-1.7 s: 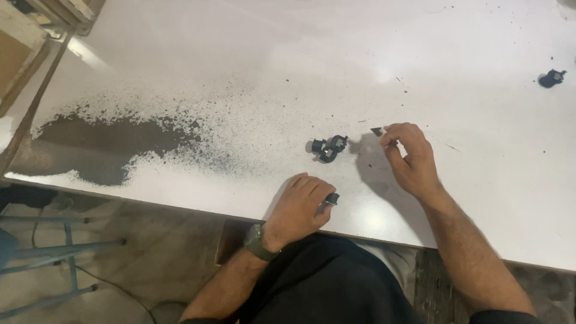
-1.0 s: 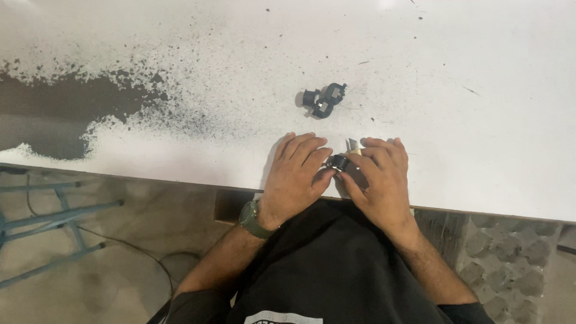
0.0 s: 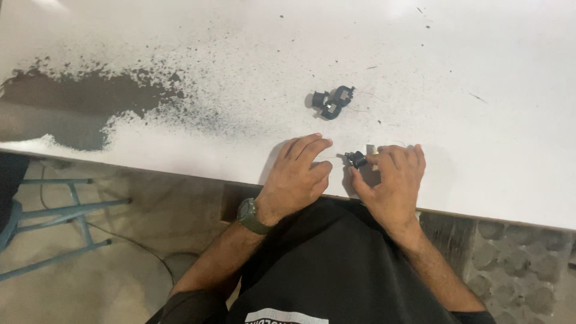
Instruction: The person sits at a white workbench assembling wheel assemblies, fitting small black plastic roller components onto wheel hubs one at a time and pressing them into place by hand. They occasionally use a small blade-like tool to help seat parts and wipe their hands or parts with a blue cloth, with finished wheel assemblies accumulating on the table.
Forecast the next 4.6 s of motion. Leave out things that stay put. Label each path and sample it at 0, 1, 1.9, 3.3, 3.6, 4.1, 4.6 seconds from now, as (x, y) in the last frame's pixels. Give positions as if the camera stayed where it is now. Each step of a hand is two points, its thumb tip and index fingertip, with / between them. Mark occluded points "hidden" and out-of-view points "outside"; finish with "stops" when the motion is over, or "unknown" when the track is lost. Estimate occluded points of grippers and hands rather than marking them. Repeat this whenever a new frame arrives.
black plastic wheel component: (356, 159) (356, 159) (353, 161) (354, 160) (354, 160) (351, 153) (350, 145)
small blade with taped handle: (372, 151) (365, 176) (360, 174) (359, 175) (360, 175) (359, 172) (338, 163)
left hand: (325, 172)/(325, 169) (345, 169)/(344, 160) (349, 176)/(349, 172) (341, 172)/(343, 165) (341, 171)/(344, 161) (334, 170)/(332, 168) (289, 148)/(285, 142)
right hand: (354, 172)/(369, 159) (362, 181)/(367, 171) (354, 181)/(361, 174) (358, 181)/(362, 176) (359, 177)/(360, 176) (359, 174)/(361, 166) (348, 176)/(342, 171)

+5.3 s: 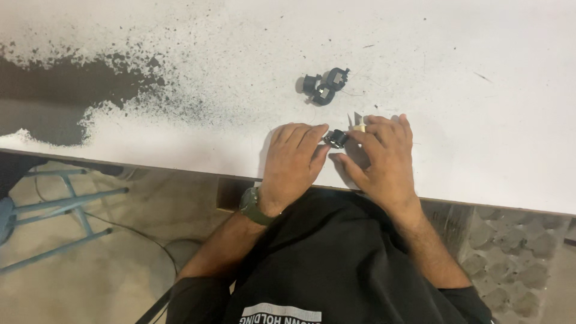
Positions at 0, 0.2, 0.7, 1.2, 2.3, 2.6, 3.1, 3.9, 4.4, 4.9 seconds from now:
black plastic wheel component: (337, 139) (336, 140) (336, 146) (340, 146) (352, 117) stops
small blade with taped handle: (359, 125) (353, 124) (352, 131) (353, 130) (376, 87) stops
blue cloth: hidden hidden hidden outside (168, 87) (284, 152) (300, 153) (348, 158) (379, 181) (376, 169)
left hand: (328, 150)/(326, 127) (323, 147)/(322, 133) (319, 155)/(320, 148) (331, 156)/(333, 148) (160, 80)/(166, 64) (296, 156)/(296, 142) (299, 130)/(302, 143) (352, 168)/(355, 140) (360, 220)/(378, 195) (340, 222)/(372, 176)
right hand: (341, 158)/(350, 135) (337, 154)/(345, 132) (337, 161)/(343, 142) (340, 162)/(345, 141) (349, 134)/(372, 96) (343, 174)/(324, 138) (347, 210)/(302, 162) (378, 141)/(343, 135) (386, 175)/(369, 174) (383, 163)/(365, 164)

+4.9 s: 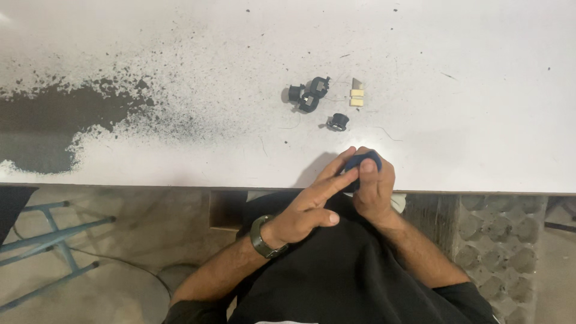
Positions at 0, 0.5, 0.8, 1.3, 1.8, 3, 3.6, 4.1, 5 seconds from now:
small blade with taped handle: (356, 94) (356, 94) (356, 88) (358, 142) (350, 160) (342, 166) (339, 168) (363, 137) (363, 137)
blue cloth: (364, 163) (302, 151) (291, 149) (304, 152) (328, 166) (317, 172) (323, 173) (335, 181) (317, 190)
left hand: (336, 219)/(361, 173) (309, 159)/(304, 143) (301, 156)/(285, 141) (308, 164)/(303, 157) (339, 177)/(332, 152) (334, 176)/(325, 177) (324, 159)/(317, 170) (333, 184)/(339, 179) (304, 157)/(320, 167)
right hand: (369, 161)/(353, 165) (345, 173)/(335, 161) (359, 92)/(371, 86) (364, 143)/(366, 139) (350, 166)/(348, 167) (343, 173)/(344, 171) (342, 171)/(345, 172) (329, 185)/(338, 174) (334, 200)/(334, 201)

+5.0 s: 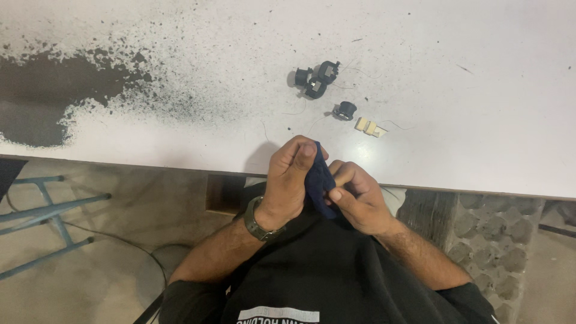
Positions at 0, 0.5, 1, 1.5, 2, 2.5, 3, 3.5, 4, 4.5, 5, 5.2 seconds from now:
black plastic wheel component: (345, 111) (345, 111) (345, 111) (345, 111) (345, 111) (345, 111) (345, 111) (345, 111) (341, 155) stops
small blade with taped handle: (371, 128) (371, 128) (371, 128) (371, 128) (371, 128) (371, 128) (371, 128) (373, 131) (396, 145) (398, 137) (353, 139) (353, 142)
blue cloth: (320, 180) (327, 181) (324, 174) (319, 177) (304, 219) (389, 194) (391, 193) (391, 193) (391, 193) (391, 193) hidden hidden
left hand: (308, 145)/(324, 156) (331, 159)/(334, 158) (324, 167)/(328, 160) (272, 207)/(257, 161) (273, 226)/(274, 214) (336, 174)/(338, 162) (306, 214)/(308, 204) (341, 125)/(356, 98) (334, 166)/(344, 140) (333, 166)/(342, 139) (329, 162)/(330, 152) (331, 163)/(332, 154)
right hand: (336, 191)/(335, 192) (334, 177)/(335, 180) (337, 185)/(331, 181) (337, 191)/(333, 188) (339, 218)/(338, 213) (409, 181)/(402, 185) (421, 227)/(414, 222) (361, 138)/(369, 125) (394, 152)/(403, 143) (403, 145)/(405, 137) (337, 171)/(346, 146) (337, 171)/(345, 150)

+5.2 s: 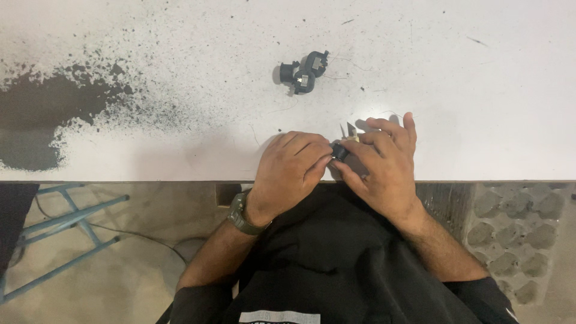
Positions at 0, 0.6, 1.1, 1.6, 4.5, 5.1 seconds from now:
black plastic wheel component: (338, 152) (337, 153) (336, 155) (340, 155) (509, 5) (509, 5)
small blade with taped handle: (352, 134) (352, 138) (352, 138) (351, 174) (380, 113) (382, 115)
black plastic wheel component: (303, 84) (303, 84) (303, 84) (303, 84) (303, 84) (314, 78)
left hand: (328, 159)/(329, 151) (325, 171)/(329, 159) (320, 162)/(316, 157) (331, 163)/(323, 159) outside (321, 89)/(304, 80)
right hand: (337, 166)/(344, 143) (336, 166)/(345, 148) (339, 167)/(344, 148) (350, 175)/(357, 166) (389, 131)/(378, 127) (392, 133)/(381, 131)

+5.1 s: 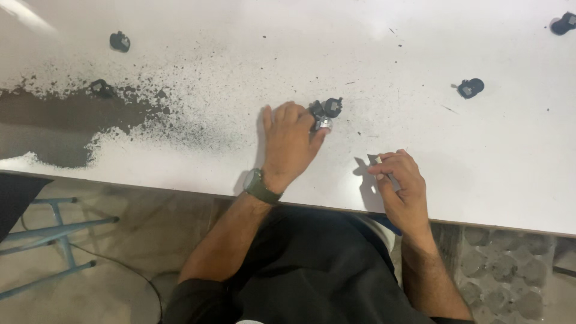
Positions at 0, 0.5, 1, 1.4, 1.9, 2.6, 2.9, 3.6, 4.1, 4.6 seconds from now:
small blade with taped handle: (375, 160) (358, 145) (356, 164) (360, 167) (347, 199) (342, 196) (342, 197) (342, 199) (338, 195) (352, 189)
black plastic wheel component: (322, 123) (334, 162) (344, 176) (339, 180) stops
left hand: (326, 134)/(313, 126) (322, 175)/(321, 170) (325, 190)/(335, 169) (328, 194)/(327, 181) (327, 191)/(327, 183) (326, 192)/(327, 188) (331, 191)/(330, 185) (326, 190)/(326, 183) (322, 190)/(327, 183) (321, 187)/(318, 165)
right hand: (383, 176)/(374, 173) (336, 180)/(346, 152) (341, 188)/(351, 174) (342, 195)/(353, 179) (345, 202)/(349, 195) (342, 202)/(345, 194) (341, 201)/(345, 195) (341, 202)/(343, 199) (339, 201)/(338, 195) (350, 197)/(343, 189)

